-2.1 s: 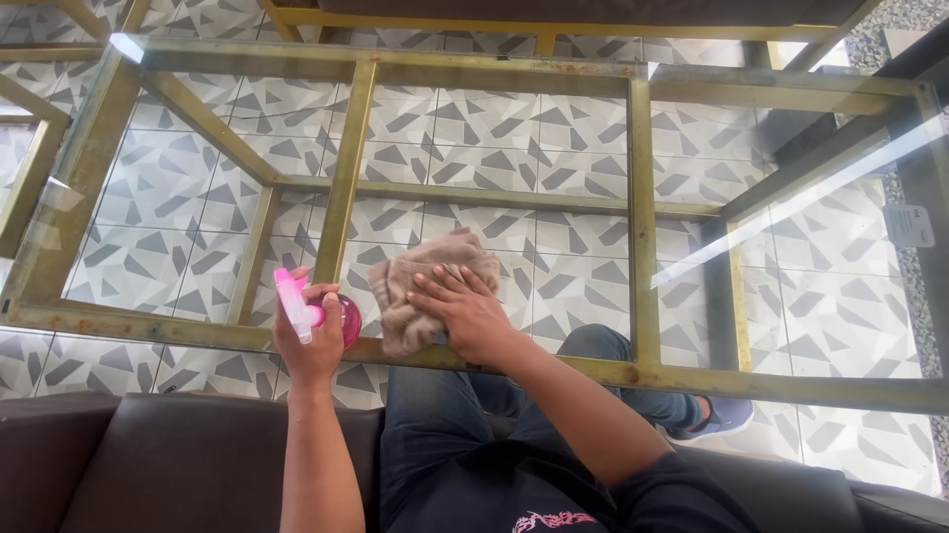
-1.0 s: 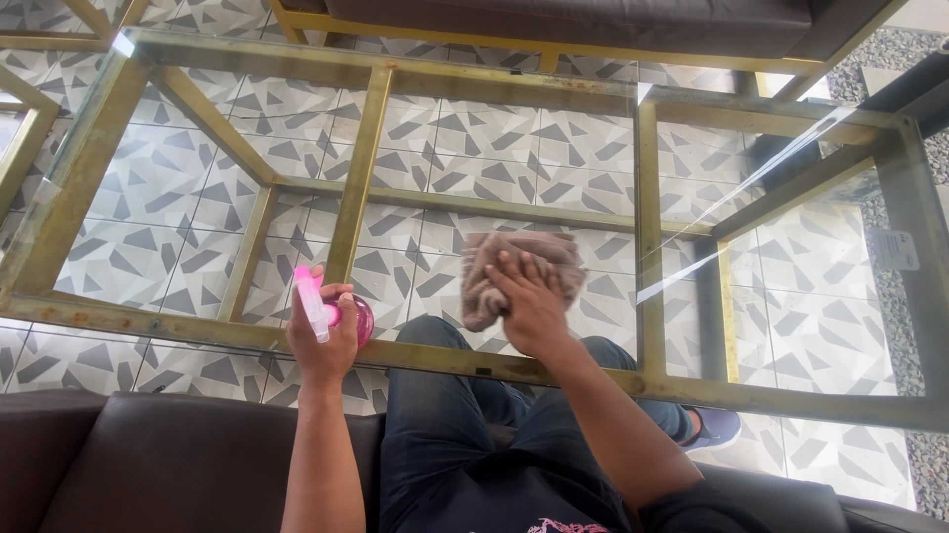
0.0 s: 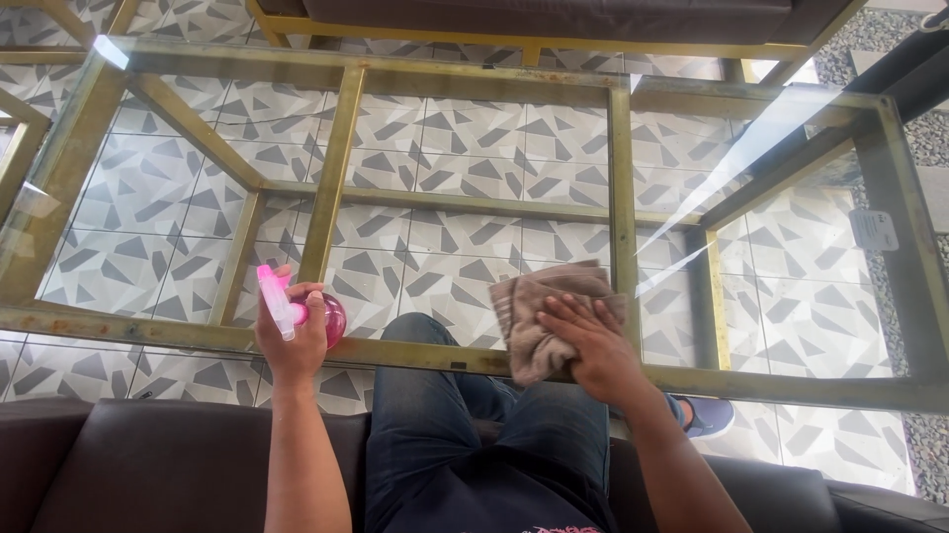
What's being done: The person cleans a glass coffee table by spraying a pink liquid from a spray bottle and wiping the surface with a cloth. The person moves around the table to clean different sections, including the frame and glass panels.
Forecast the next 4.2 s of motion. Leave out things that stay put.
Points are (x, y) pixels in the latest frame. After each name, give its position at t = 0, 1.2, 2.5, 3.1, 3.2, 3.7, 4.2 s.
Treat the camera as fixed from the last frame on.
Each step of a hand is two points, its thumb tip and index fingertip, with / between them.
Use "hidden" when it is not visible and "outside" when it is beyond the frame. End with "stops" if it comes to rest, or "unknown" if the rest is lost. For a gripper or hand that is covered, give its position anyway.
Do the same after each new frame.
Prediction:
brown cleaning cloth: (556, 318) (430, 302) (396, 253) (605, 290) (607, 293) (486, 249) (438, 302)
right hand: (577, 359)/(538, 318) (447, 332)/(406, 313) (380, 290)/(360, 259) (608, 337)/(604, 290) (600, 343)/(602, 294) (450, 284)/(448, 244) (444, 345)/(406, 322)

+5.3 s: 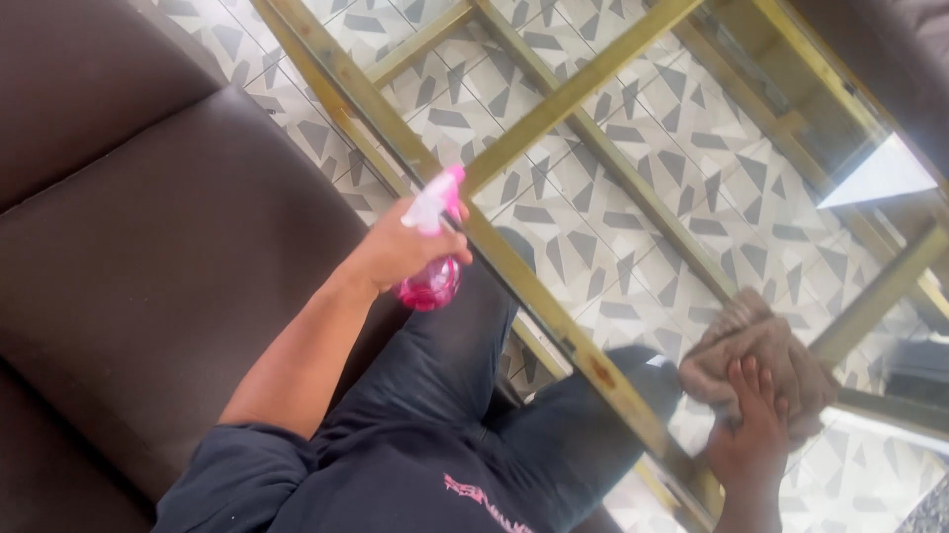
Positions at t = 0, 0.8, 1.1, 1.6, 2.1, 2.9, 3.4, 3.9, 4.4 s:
pink spray bottle: (432, 244) (363, 116) (334, 63) (294, 0) (307, 1) outside stops
brown cleaning cloth: (758, 370) (688, 164) (629, 81) (489, 82) (544, 193) (516, 53) (516, 134) outside (543, 87)
left hand: (462, 243)/(466, 223) (390, 113)/(401, 102) (353, 68)/(376, 37) (322, 5)/outside (341, 3)/outside outside outside outside outside
right hand: (732, 422)/(733, 365) (651, 157)/(670, 128) (589, 79)/(611, 44) (441, 128)/(435, 68) (507, 228)/(526, 169) (483, 82)/(485, 35) (476, 154)/(488, 106) outside (515, 124)/(512, 69)

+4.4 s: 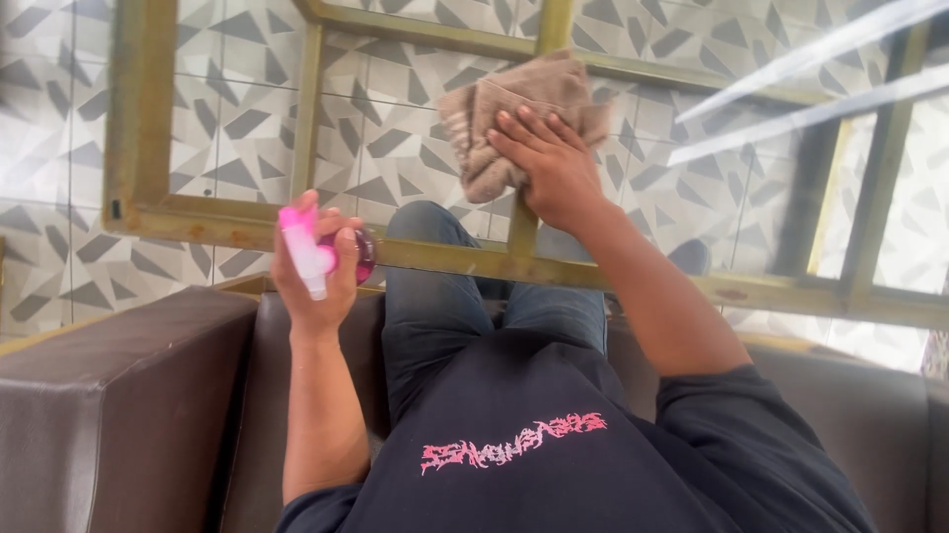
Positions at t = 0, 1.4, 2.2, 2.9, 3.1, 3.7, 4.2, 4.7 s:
brown cleaning cloth: (526, 124) (501, 205) (369, 40) (501, 219) (475, 192) (309, 47) (474, 227) (325, 19)
right hand: (524, 172)/(489, 132) (515, 252)/(471, 232) (361, 80)/(311, 50) (510, 265)/(464, 246) (473, 236)/(423, 213) (314, 86)/(260, 71) (485, 271)/(434, 252) (343, 65)/(278, 32)

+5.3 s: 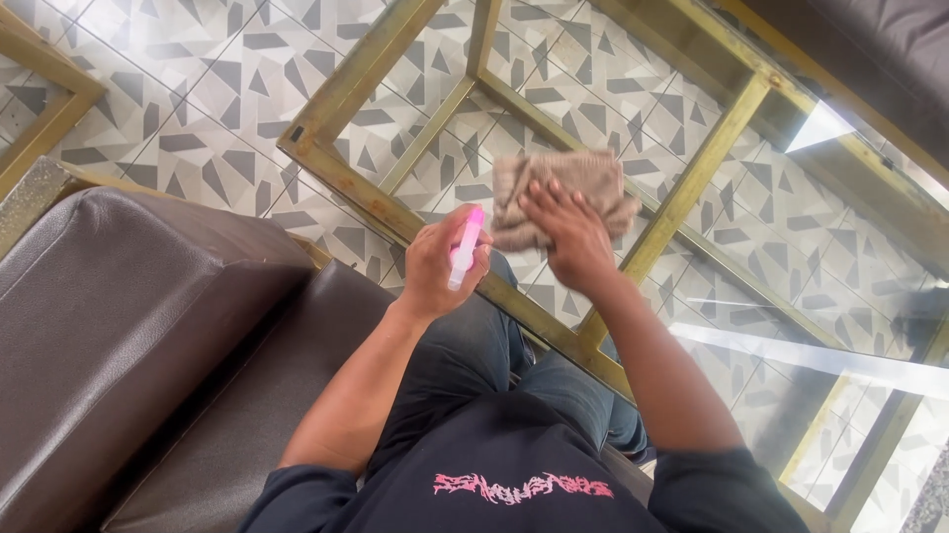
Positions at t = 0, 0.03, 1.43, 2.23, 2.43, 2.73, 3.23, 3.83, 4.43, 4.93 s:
brown cleaning cloth: (560, 200) (566, 216) (624, 243) (711, 126) (740, 77) (751, 64) (668, 228) (733, 159) (756, 156) (599, 291)
left hand: (487, 249)/(482, 213) (487, 249)/(482, 214) (489, 249)/(484, 208) (491, 239)/(485, 205) (493, 235)/(486, 202) (496, 234)/(490, 200) (505, 230)/(498, 198) stops
right hand: (551, 237)/(519, 203) (555, 250)/(523, 217) (600, 271)/(586, 234) (691, 159)/(686, 98) (713, 104)/(721, 48) (737, 92)/(733, 31) (651, 262)/(638, 207) (725, 190)/(713, 132) (731, 179)/(731, 131) (585, 330)/(563, 283)

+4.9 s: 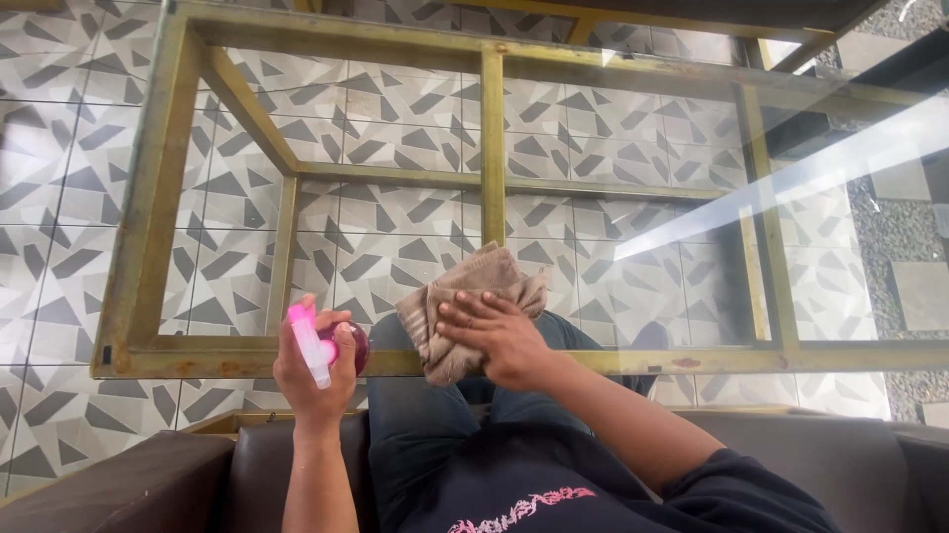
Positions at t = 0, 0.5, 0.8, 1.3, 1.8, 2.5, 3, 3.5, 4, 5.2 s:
pink spray bottle: (328, 346) (330, 350) (330, 351) (321, 409) (252, 426) (230, 408) stops
brown cleaning cloth: (470, 308) (347, 205) (353, 246) (468, 318) (397, 257) (272, 257) (425, 334) (332, 196) (283, 128) (330, 317)
left hand: (343, 324)/(312, 297) (346, 327)/(315, 299) (346, 330)/(314, 296) (337, 392)/(322, 369) (260, 402)/(255, 397) (238, 383)/(199, 370) (242, 372)/(206, 359) (244, 380)/(215, 364) (242, 382)/(217, 363) (235, 374)/(209, 356)
right hand: (482, 346)/(433, 324) (344, 232)/(296, 213) (369, 281)/(319, 276) (494, 353)/(438, 342) (411, 288)/(358, 272) (285, 292)/(235, 290) (447, 369)/(393, 366) (349, 223)/(293, 208) (309, 154)/(251, 122) (327, 351)/(273, 347)

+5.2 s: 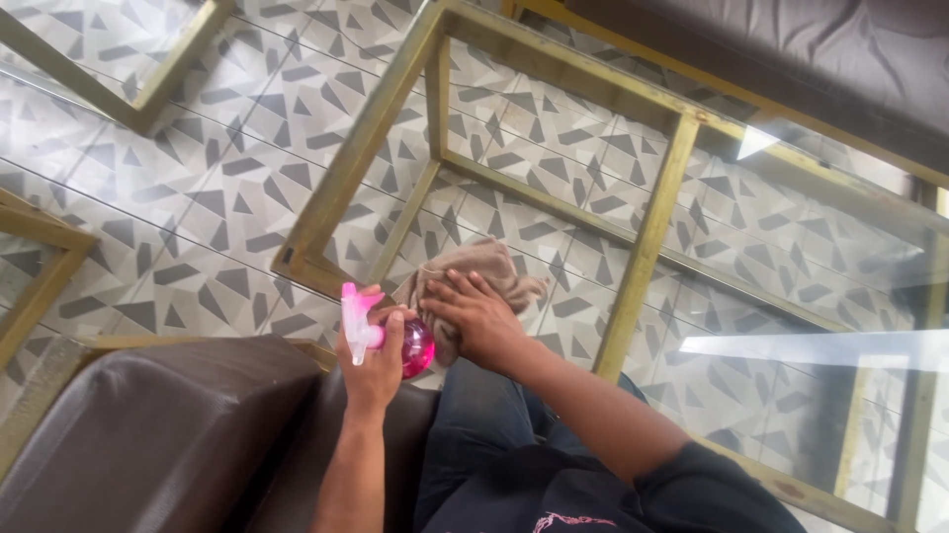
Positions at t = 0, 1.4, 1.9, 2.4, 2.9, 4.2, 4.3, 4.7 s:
pink spray bottle: (384, 332) (391, 355) (361, 364) (359, 379) (380, 400) (369, 380) (377, 378) (426, 374)
brown cleaning cloth: (472, 295) (477, 279) (346, 249) (334, 261) (467, 311) (453, 117) (459, 122) (503, 279)
left hand: (399, 311)/(382, 287) (404, 335)/(382, 314) (369, 345)/(341, 331) (370, 357)/(341, 344) (393, 377)/(369, 362) (384, 358)/(362, 341) (391, 355)/(369, 338) (445, 357)/(426, 332)
right hand: (456, 322)/(418, 301) (485, 314)/(441, 301) (364, 285)/(308, 273) (357, 297)/(298, 287) (490, 356)/(437, 329) (464, 138)/(427, 100) (465, 149)/(429, 116) (512, 316)/(468, 293)

